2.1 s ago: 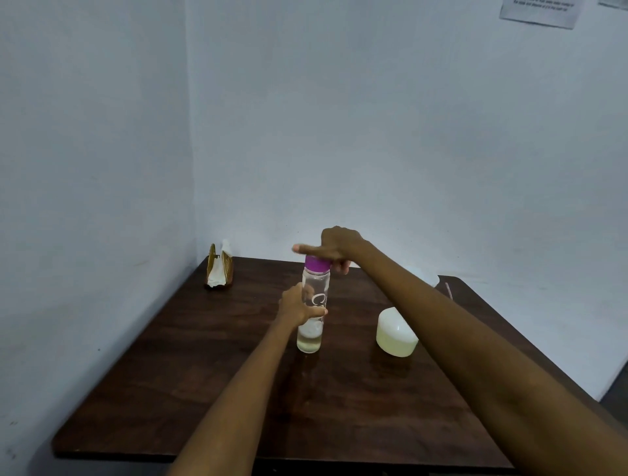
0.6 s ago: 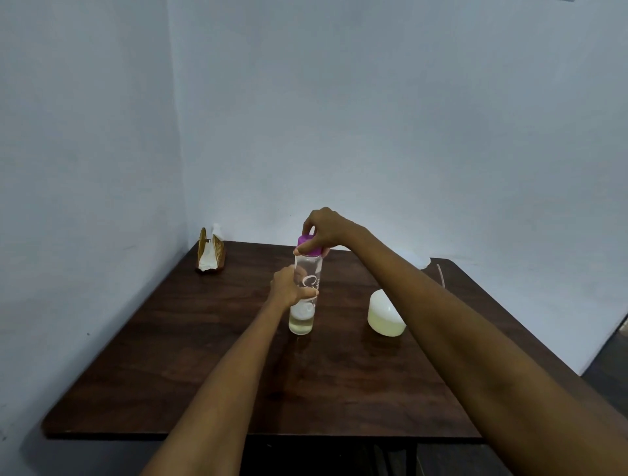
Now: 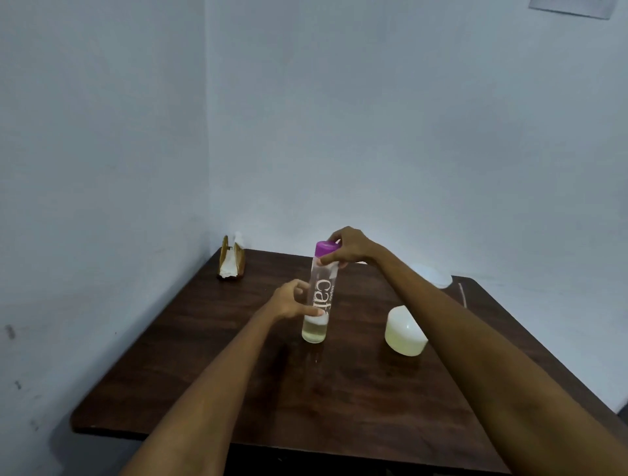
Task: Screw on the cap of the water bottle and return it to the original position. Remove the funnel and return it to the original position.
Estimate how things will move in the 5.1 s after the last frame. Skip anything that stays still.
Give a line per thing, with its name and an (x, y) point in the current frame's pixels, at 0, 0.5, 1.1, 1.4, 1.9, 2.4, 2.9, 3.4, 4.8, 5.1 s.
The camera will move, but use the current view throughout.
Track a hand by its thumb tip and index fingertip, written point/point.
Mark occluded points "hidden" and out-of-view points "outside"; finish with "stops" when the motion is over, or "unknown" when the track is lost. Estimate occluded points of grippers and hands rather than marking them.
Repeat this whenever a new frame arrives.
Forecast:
clear water bottle: (320, 297) (299, 255) (296, 243) stops
purple bottle cap: (327, 249) (302, 221) (299, 209) stops
white plastic funnel: (434, 278) (434, 278) (434, 278) (434, 278) (434, 278) (434, 278) (419, 271) (421, 275) (426, 272) (428, 274)
translucent spray bottle: (404, 331) (404, 331) (404, 331) (404, 331) (404, 331) (404, 331) (404, 331) (423, 329) (417, 329) (416, 329)
left hand: (321, 311)/(310, 290) (271, 299)/(256, 287) (264, 287)/(257, 276) (264, 290)/(256, 278) (268, 302)/(262, 286) (301, 319)/(296, 307) (364, 333)/(358, 318) (427, 329)/(403, 300) (422, 330)/(399, 304) (423, 330)/(400, 305)
right hand: (317, 262)/(328, 247) (294, 229)/(308, 219) (290, 216)/(304, 210) (290, 218)/(304, 211) (291, 229)/(305, 213) (381, 255)/(390, 249) (439, 262)/(440, 275) (452, 279)/(450, 284) (457, 275)/(460, 276) (458, 277)/(459, 276)

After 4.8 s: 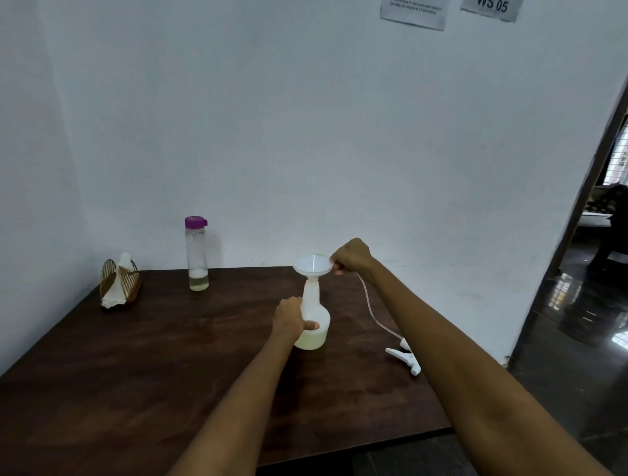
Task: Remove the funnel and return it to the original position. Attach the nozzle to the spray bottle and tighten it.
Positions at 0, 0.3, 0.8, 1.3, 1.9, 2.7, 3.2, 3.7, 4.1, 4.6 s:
white plastic funnel: (313, 266) (314, 268) (314, 256) (316, 264) (290, 251) (239, 269) (236, 276) (241, 278) stops
left hand: (318, 322)/(298, 301) (318, 322)/(298, 302) (318, 322)/(298, 301) (319, 322)/(300, 303) (313, 317)/(284, 292) (185, 310)/(171, 305) (191, 299)/(172, 306) (213, 309)/(200, 292) (312, 302)/(290, 276) (317, 296)/(304, 290)
right hand: (337, 264)/(337, 265) (338, 266)/(336, 265) (340, 256)/(338, 257) (341, 265)/(340, 266) (311, 246)/(308, 252) (247, 270)/(242, 269) (242, 284)/(240, 281) (245, 256)/(243, 252) (356, 276)/(357, 267) (402, 348)/(423, 346)

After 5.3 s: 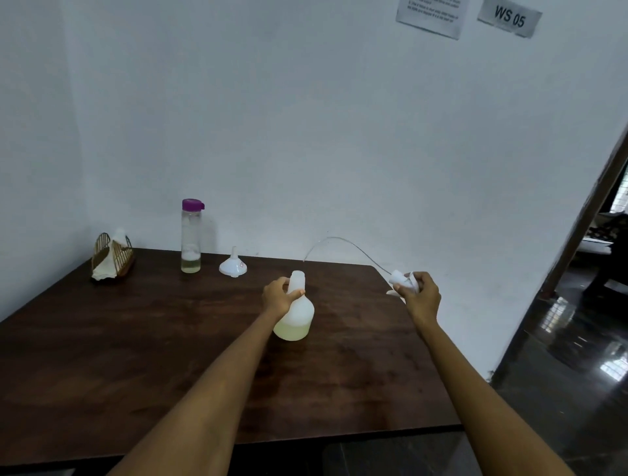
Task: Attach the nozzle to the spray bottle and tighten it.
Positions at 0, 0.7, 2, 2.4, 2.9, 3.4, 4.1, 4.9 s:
white spray nozzle with tube: (404, 283) (398, 272) (298, 263) (298, 272) (299, 266) (294, 263) (295, 256) (305, 257)
right hand: (396, 285)/(407, 279) (390, 281)/(397, 273) (300, 268)/(301, 266) (297, 265)/(298, 264) (286, 251)/(278, 258) (312, 268)/(298, 252) (298, 275)/(304, 252) (326, 286)/(341, 275)

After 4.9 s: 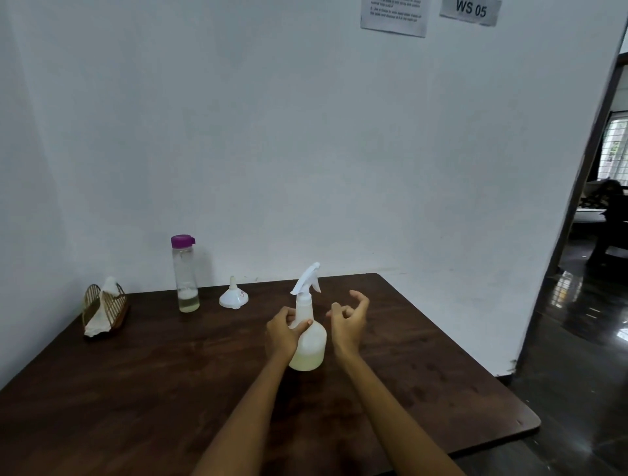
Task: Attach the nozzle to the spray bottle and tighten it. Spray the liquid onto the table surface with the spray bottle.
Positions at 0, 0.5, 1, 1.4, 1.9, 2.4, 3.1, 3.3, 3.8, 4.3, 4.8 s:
translucent spray bottle: (308, 342) (308, 344) (309, 341) (310, 342) (311, 346) (298, 343) (288, 358) (296, 368) (307, 407) (297, 415) (335, 404)
white spray nozzle with tube: (307, 280) (306, 280) (308, 280) (311, 284) (311, 286) (292, 290) (284, 296) (293, 296) (241, 354) (224, 369) (278, 343)
left hand: (310, 320)/(297, 315) (308, 320)/(298, 316) (310, 320)/(298, 316) (311, 320)/(298, 316) (308, 321)/(297, 315) (301, 358)/(281, 324) (310, 357)/(272, 330) (309, 389)/(284, 343) (175, 461)/(126, 432) outside/(110, 438) outside/(104, 433)
right hand: (335, 307)/(349, 292) (303, 308)/(317, 286) (305, 294)/(313, 280) (308, 298)/(313, 298) (300, 301)/(311, 302) (297, 298)/(297, 305) (272, 333)/(286, 297) (274, 303)/(278, 294) (218, 346)/(228, 375) (200, 357)/(212, 376) (258, 327)/(261, 347)

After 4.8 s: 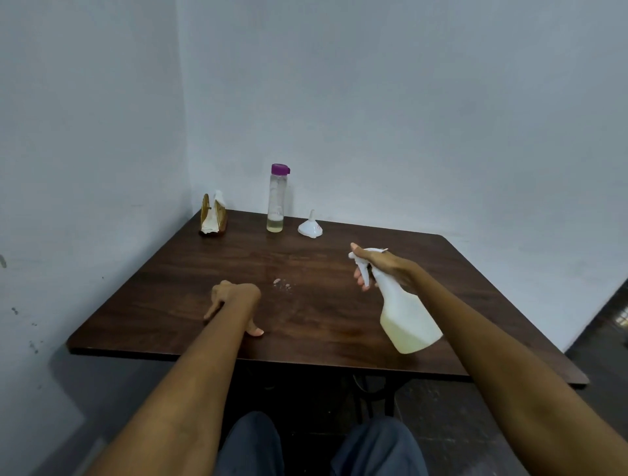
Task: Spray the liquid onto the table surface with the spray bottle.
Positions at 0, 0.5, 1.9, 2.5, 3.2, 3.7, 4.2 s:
translucent spray bottle: (405, 316) (419, 330) (411, 300) (383, 253) (358, 223) stops
white spray nozzle with tube: (367, 260) (376, 277) (425, 247) (413, 210) (367, 190) stops
left hand: (266, 331)/(228, 295) (257, 337)/(227, 304) (428, 318)/(397, 274) (378, 258)/(366, 228) (348, 228)/(349, 214) (344, 228)/(346, 217) (260, 244)/(255, 238)
right hand: (352, 244)/(348, 262) (358, 272)/(360, 286) (404, 266)/(418, 257) (378, 233)/(390, 233) (351, 232)/(365, 214) (353, 234)/(368, 215) (309, 217)/(310, 224)

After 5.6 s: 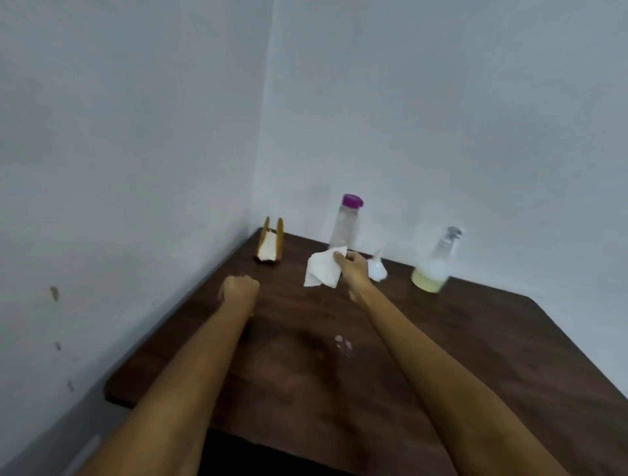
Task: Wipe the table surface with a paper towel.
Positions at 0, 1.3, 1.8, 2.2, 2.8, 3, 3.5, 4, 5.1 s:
white paper towel: (325, 268) (397, 349) (430, 355) (274, 342) (437, 383) (319, 362) (460, 393) (283, 328) (455, 360)
left hand: (249, 311)/(246, 292) (272, 367)/(256, 323) (290, 315)/(259, 334) (260, 307)/(233, 293) (275, 324)/(251, 307) (268, 326)/(246, 307) (301, 342)/(276, 323) (264, 300)/(241, 291) (310, 328)/(291, 315)
right hand: (337, 254)/(335, 256) (392, 360)/(377, 348) (411, 349)/(412, 344) (253, 355)/(252, 350) (417, 389)/(410, 375) (302, 384)/(297, 371) (445, 408)/(425, 397) (266, 345)/(261, 333) (441, 363)/(424, 358)

